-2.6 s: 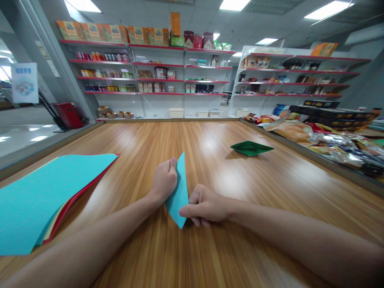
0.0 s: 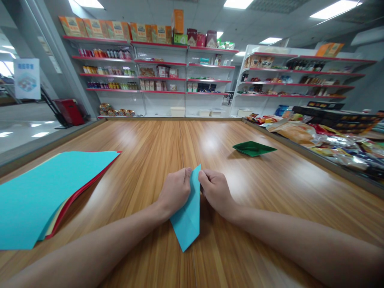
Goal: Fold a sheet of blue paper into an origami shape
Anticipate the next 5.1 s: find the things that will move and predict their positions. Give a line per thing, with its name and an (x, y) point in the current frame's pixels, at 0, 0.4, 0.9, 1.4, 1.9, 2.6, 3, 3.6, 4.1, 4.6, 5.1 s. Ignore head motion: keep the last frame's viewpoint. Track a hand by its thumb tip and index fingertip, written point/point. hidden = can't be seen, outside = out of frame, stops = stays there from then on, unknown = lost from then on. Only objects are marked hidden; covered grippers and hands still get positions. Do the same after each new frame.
folded blue paper: (188, 211) (186, 201) (180, 189) (183, 179) (191, 166) (188, 167) (186, 173) (187, 185) (187, 154) (196, 152) (193, 154)
left hand: (191, 168)/(189, 184) (183, 162)/(182, 177) (176, 156)/(175, 171) (171, 151)/(171, 165) (198, 170)/(190, 152) (183, 169)/(191, 162) (167, 165)/(174, 169) (182, 175)/(186, 174) (183, 161)/(192, 158) (186, 166)/(196, 162) (194, 168)/(197, 171)
right hand: (199, 171)/(205, 188) (192, 183)/(201, 198) (188, 198)/(198, 213) (194, 180)/(198, 191) (195, 177)/(192, 181) (194, 175)/(186, 169) (204, 176)/(201, 178) (202, 181)/(197, 180) (198, 167)/(200, 182) (203, 165)/(197, 169) (197, 173)/(193, 177)

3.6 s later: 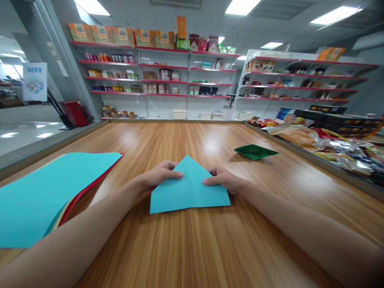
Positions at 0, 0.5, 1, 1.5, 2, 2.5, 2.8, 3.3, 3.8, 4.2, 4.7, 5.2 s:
folded blue paper: (189, 187) (189, 156) (198, 155) (195, 156) (193, 158) (193, 159) (191, 159) (192, 160) (191, 160) (195, 159) (198, 162) (196, 163)
left hand: (184, 177)/(188, 176) (185, 164)/(194, 161) (188, 168)/(198, 165) (196, 170)/(199, 174) (196, 173)/(196, 172) (195, 170)/(193, 172) (195, 168)/(193, 169) (195, 168)/(191, 166) (189, 163)/(186, 160) (189, 162)/(187, 158) (189, 165)/(190, 162) (189, 165)/(186, 165)
right hand: (204, 184)/(198, 183) (199, 169)/(201, 184) (204, 168)/(199, 171) (199, 175)/(195, 180) (195, 178)/(193, 184) (193, 179)/(193, 188) (192, 180)/(194, 189) (192, 180)/(199, 190) (194, 180)/(195, 191) (197, 173)/(201, 183) (195, 178)/(203, 189) (195, 180)/(204, 190)

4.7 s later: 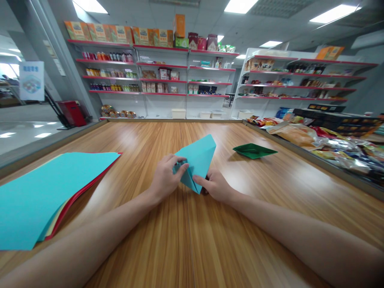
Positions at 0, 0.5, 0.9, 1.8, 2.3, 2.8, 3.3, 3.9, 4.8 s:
folded blue paper: (196, 162) (194, 163) (192, 162) (185, 176) (183, 178) (182, 176) (183, 176) (182, 180) (178, 190)
left hand: (187, 164)/(188, 161) (186, 165)/(184, 165) (186, 165)/(185, 168) (189, 176)/(186, 175) (187, 178)/(186, 176) (186, 165)/(187, 173) (183, 165)/(187, 170) (186, 165)/(187, 170) (188, 179)/(186, 166)
right hand: (193, 177)/(201, 189) (193, 179)/(202, 189) (193, 178)/(204, 187) (195, 184)/(202, 188) (194, 182)/(199, 187) (195, 175)/(197, 180) (198, 171)/(196, 169) (194, 176)/(192, 171) (194, 184)/(187, 174)

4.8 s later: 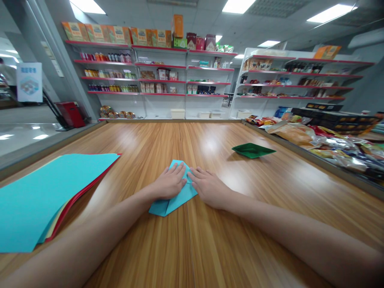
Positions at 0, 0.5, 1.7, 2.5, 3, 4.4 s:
folded blue paper: (178, 190) (176, 191) (173, 190) (173, 190) (181, 185) (186, 179)
left hand: (187, 180)/(186, 167) (175, 182)/(175, 162) (168, 181)/(160, 184) (173, 183)/(164, 184) (185, 192)/(184, 184) (183, 187)/(188, 185)
right hand: (193, 184)/(186, 174) (192, 189)/(180, 182) (191, 189)/(180, 182) (191, 190)/(179, 182) (190, 184)/(188, 183) (203, 174)/(197, 169)

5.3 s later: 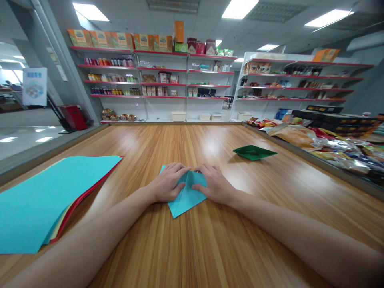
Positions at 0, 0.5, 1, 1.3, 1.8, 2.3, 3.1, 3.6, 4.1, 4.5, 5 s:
folded blue paper: (185, 192) (183, 200) (182, 206) (183, 203) (185, 202) (187, 196) (187, 201) (189, 206) (180, 197) (180, 198) (176, 193)
left hand: (186, 185)/(193, 171) (185, 192)/(176, 186) (187, 187)/(173, 189) (183, 192)/(173, 188) (179, 197)/(175, 186) (170, 197)/(168, 183) (177, 196)/(178, 185) (181, 200)/(182, 193) (174, 200)/(171, 190) (185, 186)/(182, 186) (181, 177)/(181, 175)
right hand: (194, 187)/(194, 174) (194, 186)/(194, 178) (193, 188)/(192, 182) (194, 184)/(195, 179) (189, 194)/(193, 179) (192, 188)/(200, 178) (194, 187)/(196, 184) (194, 189)/(197, 186) (202, 174)/(204, 168) (190, 193)/(188, 186) (189, 201)/(180, 188)

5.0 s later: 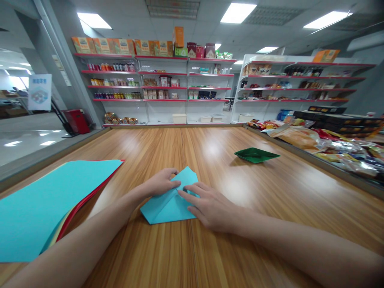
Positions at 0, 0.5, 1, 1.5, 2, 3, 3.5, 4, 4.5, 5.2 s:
folded blue paper: (176, 199) (177, 199) (177, 202) (175, 205) (174, 210) stops
left hand: (181, 182)/(181, 180) (182, 194)/(188, 180) (178, 193)/(192, 182) (180, 201)/(190, 187) (176, 205)/(187, 195) (176, 205)/(192, 191) (182, 208)/(185, 200) (181, 210)/(187, 199) (180, 211)/(187, 198) (179, 199)/(182, 197)
right hand: (190, 208)/(180, 194) (189, 206)/(185, 193) (188, 206)/(188, 186) (189, 209)/(183, 194) (187, 225)/(180, 206) (194, 197)/(193, 201) (191, 206)/(185, 208) (196, 197)/(201, 207) (204, 186)/(210, 194) (192, 200)/(187, 196)

